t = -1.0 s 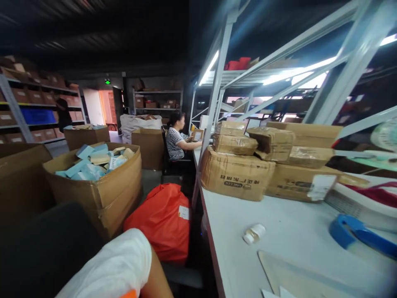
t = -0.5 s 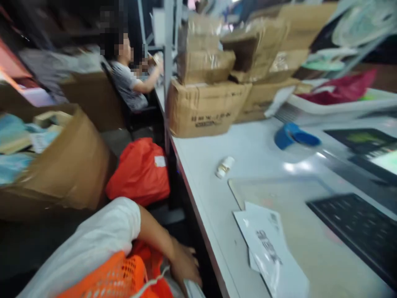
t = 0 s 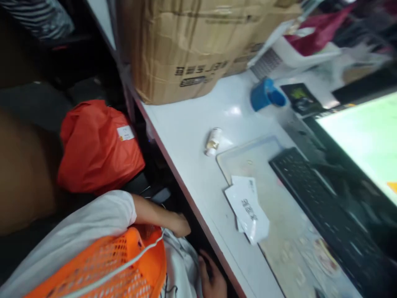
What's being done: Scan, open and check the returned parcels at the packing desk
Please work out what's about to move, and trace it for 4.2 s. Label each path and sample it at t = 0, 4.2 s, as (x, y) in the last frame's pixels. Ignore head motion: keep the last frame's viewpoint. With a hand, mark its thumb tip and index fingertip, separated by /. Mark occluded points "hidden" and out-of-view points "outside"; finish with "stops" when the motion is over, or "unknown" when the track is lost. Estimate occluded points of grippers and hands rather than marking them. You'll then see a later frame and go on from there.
right hand: (198, 259)/(195, 252) outside

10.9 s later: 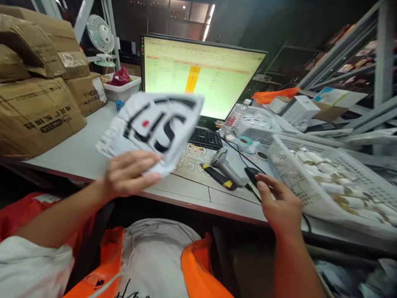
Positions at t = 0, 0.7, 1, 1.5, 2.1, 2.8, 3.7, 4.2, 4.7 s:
white SF plastic mailer bag: (152, 131) (161, 168) (162, 169) (160, 171) (164, 171) (161, 170) (158, 170) (166, 173) (168, 173)
grey barcode scanner: (227, 168) (222, 161) (205, 146) (177, 150) (231, 160) hidden hidden (238, 169) (238, 169)
left hand: (151, 178)/(152, 173) (186, 215)/(190, 196) (186, 215)/(191, 195) (187, 217)/(193, 197) (154, 182)/(154, 163) (154, 178)/(153, 162) stops
right hand: (258, 182)/(255, 175) (221, 167)/(226, 162) (204, 157)/(211, 160) (180, 160)/(182, 159) (230, 163)/(236, 164) (206, 142)/(205, 139) (214, 146)/(211, 141) (243, 148)/(241, 144) (252, 170)/(253, 166)

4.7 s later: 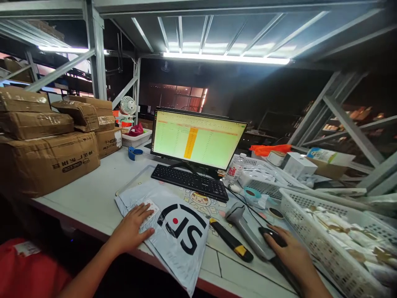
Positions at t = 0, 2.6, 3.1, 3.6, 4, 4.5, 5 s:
white SF plastic mailer bag: (167, 228) (159, 223) (160, 221) (159, 219) (161, 205) (150, 214) (145, 220)
black and yellow utility knife: (230, 239) (230, 239) (230, 239) (230, 239) (230, 239) (227, 233) (224, 228)
black computer mouse: (273, 238) (272, 240) (271, 239) (274, 243) stops
right hand: (265, 234)/(265, 228) (265, 237)/(263, 231) (266, 235)/(268, 226) (270, 232)/(276, 226) (254, 236)/(255, 215) (205, 234)/(215, 211) (216, 212)/(218, 204)

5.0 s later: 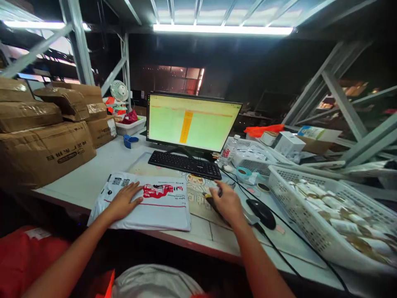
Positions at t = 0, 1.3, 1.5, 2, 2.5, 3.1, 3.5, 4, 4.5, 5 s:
white SF plastic mailer bag: (144, 201) (144, 201) (147, 200) (149, 199) (146, 200) (143, 200) (143, 197) (142, 196) (145, 209) (142, 211)
black and yellow utility knife: (215, 201) (170, 197) (203, 229) (198, 196) (206, 202) stops
left hand: (141, 197)/(142, 186) (132, 185)/(137, 180) (132, 185)/(137, 180) (158, 204)/(162, 196) (161, 199)/(160, 197) (160, 202)/(163, 197) (164, 195)/(163, 198) (166, 201)/(158, 207) (169, 250)/(157, 260) (119, 223)/(121, 209)
right hand: (208, 188)/(210, 181) (170, 197)/(165, 202) (200, 220)/(193, 223) (198, 196)/(196, 189) (163, 184)/(156, 180) (161, 188)/(156, 181) (161, 186)/(157, 181) (154, 190)/(150, 179) (159, 186)/(159, 184) (156, 189)/(154, 181)

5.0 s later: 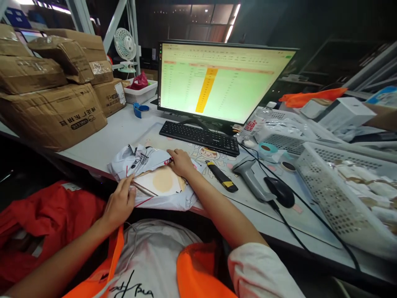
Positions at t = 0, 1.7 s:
white SF plastic mailer bag: (155, 179) (162, 188)
left hand: (134, 187)/(135, 175) (154, 159)/(159, 143)
right hand: (168, 160)/(166, 152) (172, 164)/(171, 166)

